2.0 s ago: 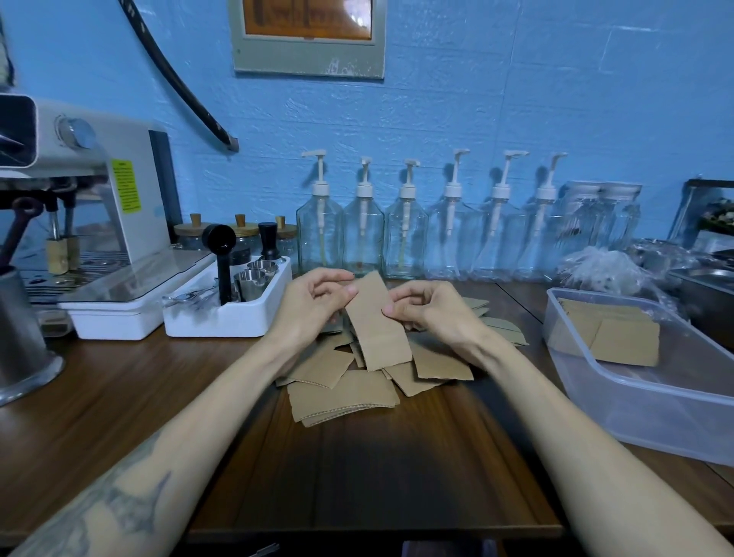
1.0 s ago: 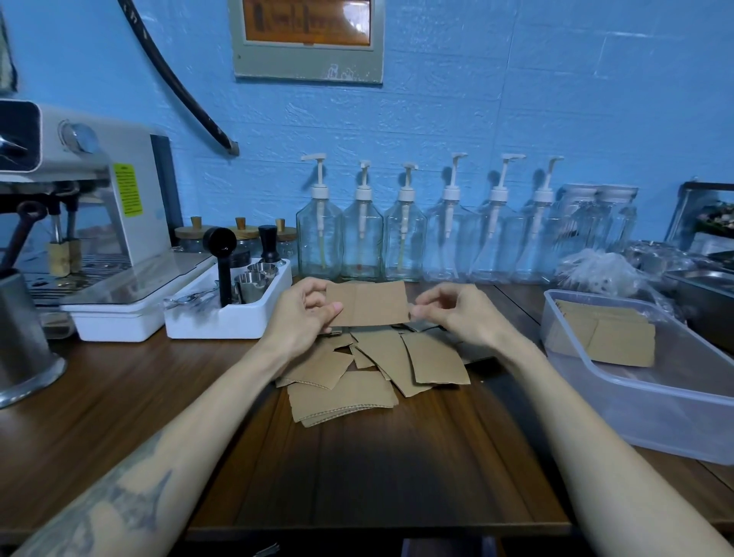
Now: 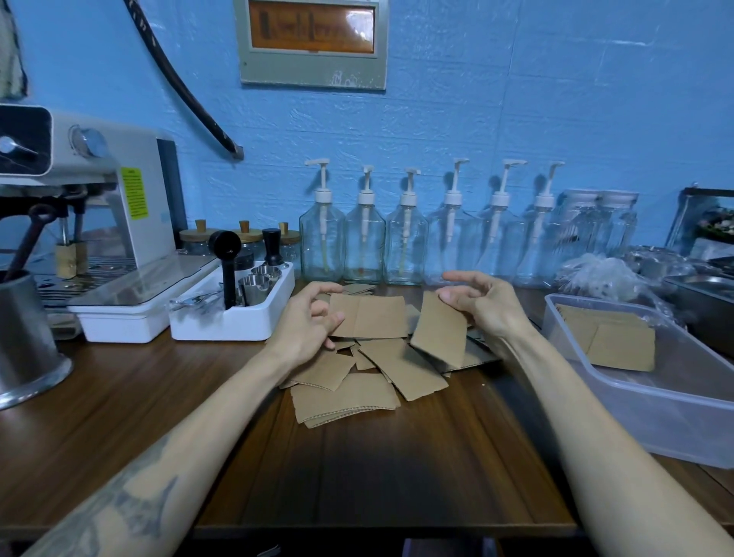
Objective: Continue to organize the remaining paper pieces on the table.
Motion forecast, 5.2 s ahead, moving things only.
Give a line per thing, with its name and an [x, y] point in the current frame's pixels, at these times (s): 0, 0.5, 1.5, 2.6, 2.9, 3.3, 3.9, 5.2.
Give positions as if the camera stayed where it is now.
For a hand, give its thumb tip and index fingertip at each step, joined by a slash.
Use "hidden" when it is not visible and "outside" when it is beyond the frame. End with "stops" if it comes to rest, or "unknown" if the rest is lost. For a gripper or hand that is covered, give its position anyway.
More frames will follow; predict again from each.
stack of brown paper sleeves: [368, 317] [356, 314] [382, 312] [334, 303] [319, 307] [314, 303] [320, 303] [341, 309]
brown paper sleeve: [440, 328] [406, 309] [386, 312] hidden hidden hidden hidden hidden
brown paper sleeve: [327, 371] [327, 371] [327, 371] [327, 371] [327, 371] [319, 359] [340, 335] [364, 294]
left hand: [341, 311]/[341, 291] [347, 310]/[354, 294] [354, 314]/[359, 289] [310, 300]/[317, 279] [295, 304]/[303, 284] [286, 296]/[297, 279] [295, 303]/[309, 290] [318, 291]/[332, 292]
right hand: [441, 297]/[443, 280] [442, 294]/[437, 283] [425, 302]/[422, 295] [386, 315]/[392, 291] [340, 345]/[349, 335] [334, 377]/[334, 340] [371, 321]/[352, 301] [383, 296]/[404, 279]

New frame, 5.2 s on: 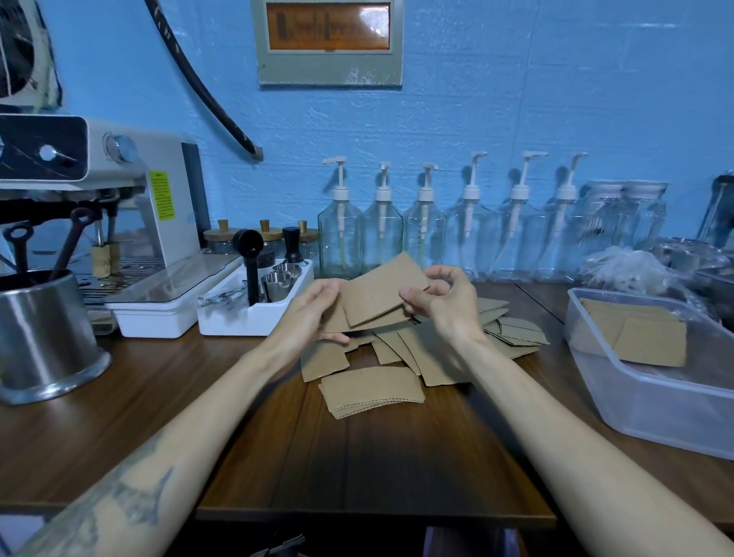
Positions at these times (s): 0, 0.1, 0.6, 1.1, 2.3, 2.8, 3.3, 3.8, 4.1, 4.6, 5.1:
stack of brown paper sleeves: [361, 304] [366, 298] [362, 306] [363, 307] [352, 314] [328, 306] [339, 310] [357, 314] stops
brown paper sleeve: [370, 389] [370, 389] [370, 389] [370, 389] [358, 379] [362, 319] [392, 307] [360, 312] hidden hidden hidden
left hand: [339, 286]/[352, 288] [350, 303]/[348, 287] [339, 306]/[344, 283] [339, 307]/[342, 284] [328, 314]/[335, 293] [332, 318]/[334, 291] [331, 311]/[341, 289] [339, 305]/[343, 283] [340, 307]/[346, 290] [337, 304]/[341, 286] [338, 309]/[347, 292]
right hand: [403, 291]/[424, 274] [391, 300]/[416, 273] [386, 313]/[383, 269] [398, 321]/[379, 283] [366, 395]/[361, 353] [377, 325]/[376, 309] [403, 304]/[417, 297] [371, 321]/[389, 270] [372, 330]/[373, 286] [384, 317]/[377, 284] [382, 322]/[378, 291]

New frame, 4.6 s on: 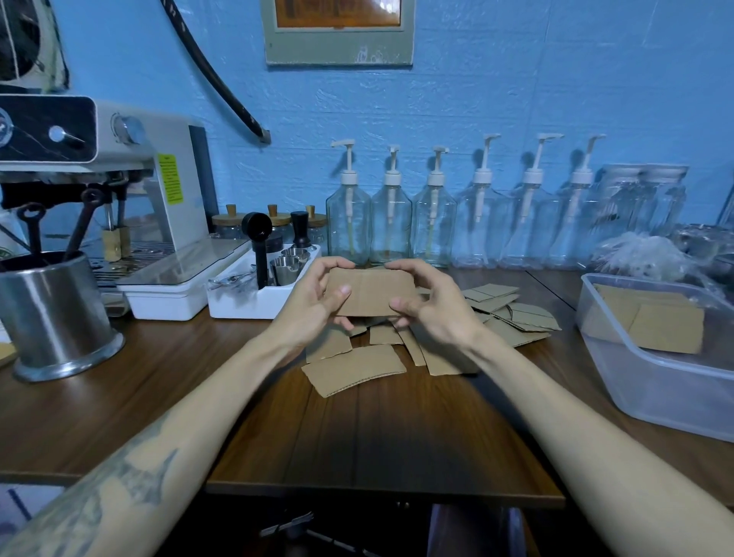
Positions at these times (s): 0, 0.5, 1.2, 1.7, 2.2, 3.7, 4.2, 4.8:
stack of brown paper sleeves: [370, 293] [371, 298] [363, 298] [357, 295] [349, 300] [373, 301] [372, 306] [358, 303]
brown paper sleeve: [353, 369] [353, 369] [349, 369] [358, 357] [394, 294] hidden hidden hidden
left hand: [347, 288]/[350, 269] [348, 292]/[357, 276] [343, 294]/[350, 276] [343, 293]/[349, 276] [343, 295]/[352, 277] [361, 302]/[365, 276] [355, 302]/[363, 279] [340, 300]/[347, 277]
right hand: [394, 300]/[386, 268] [391, 306]/[388, 274] [356, 371]/[356, 342] [369, 365]/[358, 322] [402, 311]/[415, 257] [381, 301]/[394, 277] [389, 301]/[384, 280] [418, 314]/[426, 296]

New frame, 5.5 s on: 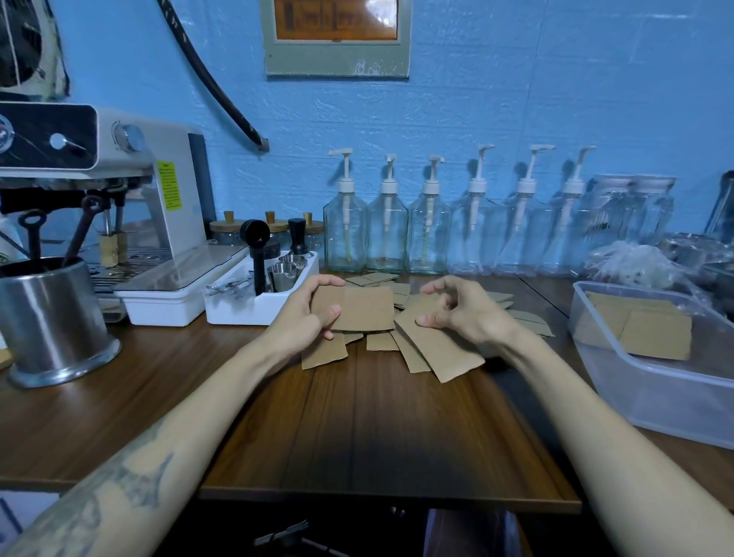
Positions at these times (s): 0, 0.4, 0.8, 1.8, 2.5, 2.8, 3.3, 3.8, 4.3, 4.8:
stack of brown paper sleeves: [356, 309] [353, 306] [360, 306] [371, 320] [370, 313] [359, 301] [350, 297] [343, 286] [344, 292] [339, 301]
brown paper sleeve: [438, 340] [416, 315] [390, 304] hidden hidden hidden hidden hidden hidden hidden
brown paper sleeve: [411, 355] [411, 355] [411, 355] [411, 355] [411, 355] [411, 355] [406, 340] [414, 314] [439, 293] [382, 299]
left hand: [339, 306]/[344, 284] [339, 304]/[343, 282] [337, 300]/[349, 283] [359, 318]/[363, 295] [358, 310]/[363, 286] [340, 300]/[345, 278] [332, 298]/[336, 275] [324, 288]/[324, 265] [326, 294]/[328, 270] [342, 299]/[345, 278]
right hand: [416, 322]/[423, 295] [414, 295]/[417, 263] [404, 303]/[419, 298] [379, 319]/[387, 294] [381, 308]/[383, 287] [403, 325]/[409, 296] [396, 349]/[408, 315] [422, 307]/[419, 300] [454, 290]/[462, 255] [399, 296]/[407, 284]

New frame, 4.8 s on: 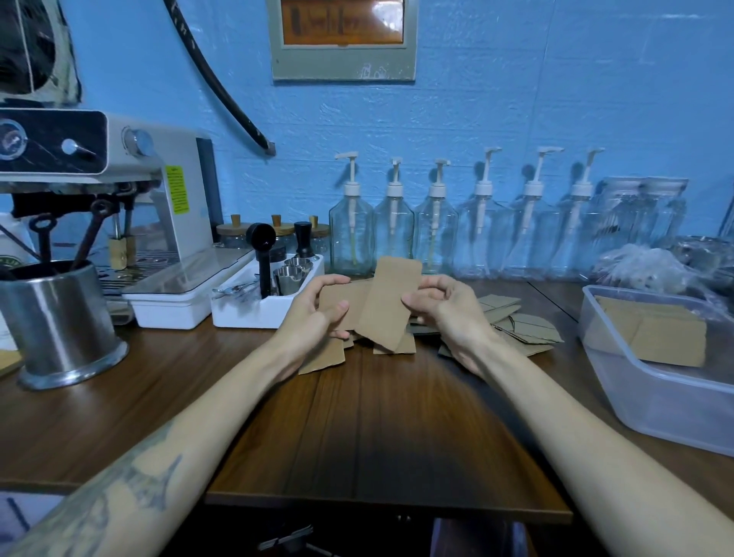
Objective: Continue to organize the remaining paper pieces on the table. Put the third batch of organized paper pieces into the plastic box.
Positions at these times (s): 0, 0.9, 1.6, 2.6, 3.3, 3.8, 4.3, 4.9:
stack of brown paper sleeves: [344, 304] [373, 306] [392, 338] [391, 345] [514, 293] [670, 302] [662, 341] [651, 337]
left hand: [347, 303]/[350, 281] [356, 302]/[358, 279] [382, 330]/[384, 302] [387, 334]/[385, 323] [457, 318]/[447, 296] [595, 316]/[578, 318] [633, 326]/[624, 322] [618, 324]/[615, 319]
right hand: [405, 300]/[412, 288] [395, 299]/[419, 273] [404, 329]/[400, 311] [395, 338]/[394, 319] [525, 288]/[529, 280] [675, 296]/[688, 290] [656, 337]/[660, 321] [649, 338]/[643, 310]

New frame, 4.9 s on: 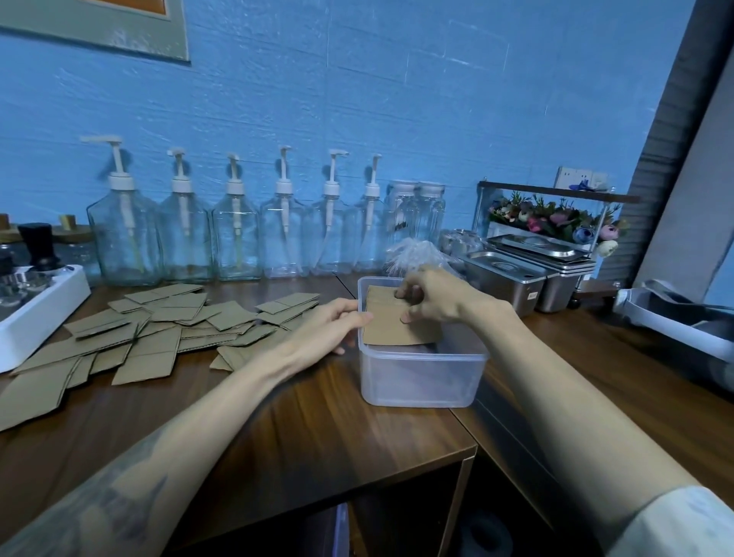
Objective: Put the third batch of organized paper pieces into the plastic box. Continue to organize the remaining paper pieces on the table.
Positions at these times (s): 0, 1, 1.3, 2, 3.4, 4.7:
left hand: [368, 311]/[371, 306] [337, 305]/[342, 298] [291, 303]/[286, 274] [104, 341]/[108, 330] [134, 328]/[136, 299] [88, 316]/[96, 293]
right hand: [400, 319]/[398, 295] [395, 308]/[397, 286] [342, 283]/[347, 253] [144, 351]/[163, 318] [157, 325]/[169, 307] [175, 301]/[182, 273]

